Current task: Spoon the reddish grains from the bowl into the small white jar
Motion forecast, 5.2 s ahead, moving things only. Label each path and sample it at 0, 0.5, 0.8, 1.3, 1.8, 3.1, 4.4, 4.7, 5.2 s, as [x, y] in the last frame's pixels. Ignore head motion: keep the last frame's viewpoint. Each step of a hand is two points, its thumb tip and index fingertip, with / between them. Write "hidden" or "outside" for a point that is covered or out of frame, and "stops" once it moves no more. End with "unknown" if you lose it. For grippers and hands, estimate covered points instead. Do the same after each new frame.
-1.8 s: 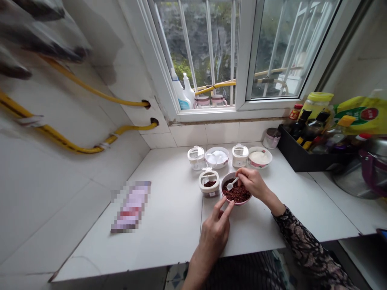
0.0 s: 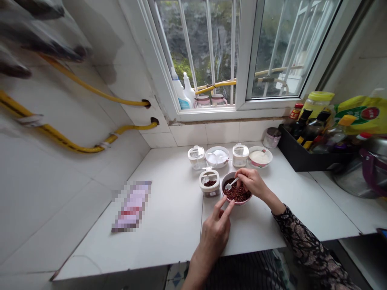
small white plastic spoon: [232, 184] [231, 184] [232, 182] [215, 178] [232, 183] [229, 174] [226, 169] [220, 175] [231, 181]
right hand: [237, 175]/[235, 179] [237, 174]/[236, 177] [240, 171]/[239, 174] [226, 178]/[222, 180] [237, 174]/[235, 179] [239, 169]/[235, 172] [238, 166]/[234, 167] [231, 176]/[226, 176] [236, 173]/[234, 179]

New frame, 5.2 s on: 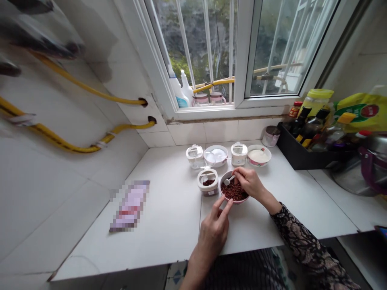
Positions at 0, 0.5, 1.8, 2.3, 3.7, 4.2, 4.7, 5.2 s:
right hand: [234, 172]/[233, 177] [233, 174]/[232, 179] [234, 172]/[234, 176] [236, 171]/[236, 175] [236, 173]/[234, 178] [240, 167]/[239, 171] [237, 171]/[236, 175] [236, 173]/[235, 177]

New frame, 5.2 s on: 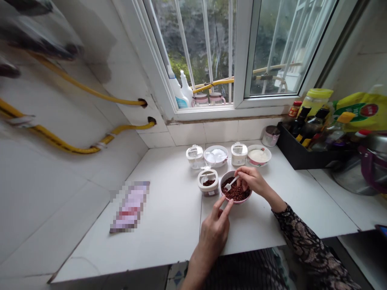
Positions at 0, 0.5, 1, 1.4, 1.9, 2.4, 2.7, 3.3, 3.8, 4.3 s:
small white plastic spoon: [232, 183] [233, 182] [233, 180] [232, 177] [220, 173] [236, 179] [231, 182] [233, 178] [215, 176] [234, 177]
right hand: [236, 173]/[235, 177] [238, 172]/[237, 175] [239, 171]/[237, 175] [240, 167]/[239, 170] [228, 169]/[226, 171] [240, 171]/[239, 175] [236, 174]/[235, 179] [240, 169]/[239, 171] [226, 176]/[222, 177] [240, 170]/[237, 175]

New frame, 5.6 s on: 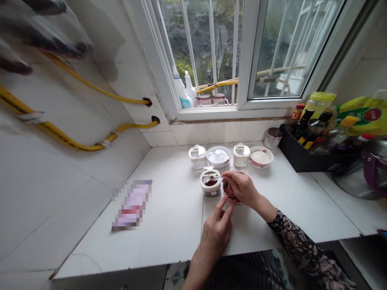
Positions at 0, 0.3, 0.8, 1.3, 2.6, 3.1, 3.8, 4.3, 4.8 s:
small white plastic spoon: [217, 178] [229, 173] [234, 182] [234, 181] [226, 172] [235, 179] [234, 181] stops
right hand: [225, 177]/[222, 178] [240, 168]/[236, 170] [238, 173]/[237, 177] [239, 173]/[237, 177] [236, 167]/[233, 169] [241, 170]/[238, 175] [239, 172]/[238, 177] stops

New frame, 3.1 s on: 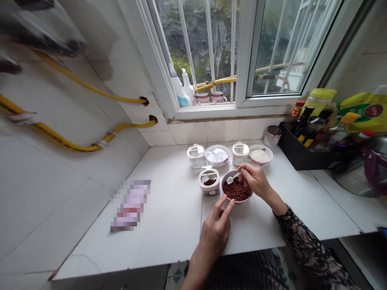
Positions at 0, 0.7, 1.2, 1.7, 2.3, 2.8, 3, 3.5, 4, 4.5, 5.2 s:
small white plastic spoon: [233, 178] [233, 180] [230, 183] [231, 183] [225, 171] [233, 179] [231, 184] [232, 182] [233, 180] [232, 176] [234, 177]
right hand: [240, 169]/[237, 174] [238, 171]/[236, 176] [236, 173]/[235, 178] [237, 172]/[236, 176] [233, 166]/[230, 168] [237, 171]/[236, 175] [236, 174]/[235, 179] [237, 171]/[237, 176] [239, 169]/[238, 175] [239, 164]/[240, 170] [239, 169]/[238, 174]

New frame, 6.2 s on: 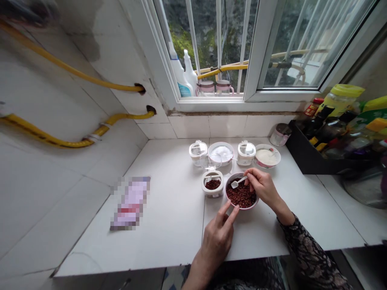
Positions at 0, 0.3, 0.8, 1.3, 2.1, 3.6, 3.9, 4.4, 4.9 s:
small white plastic spoon: [239, 181] [236, 185] [239, 183] [239, 184] [235, 186] [229, 178] [240, 183] [237, 189] [237, 188]

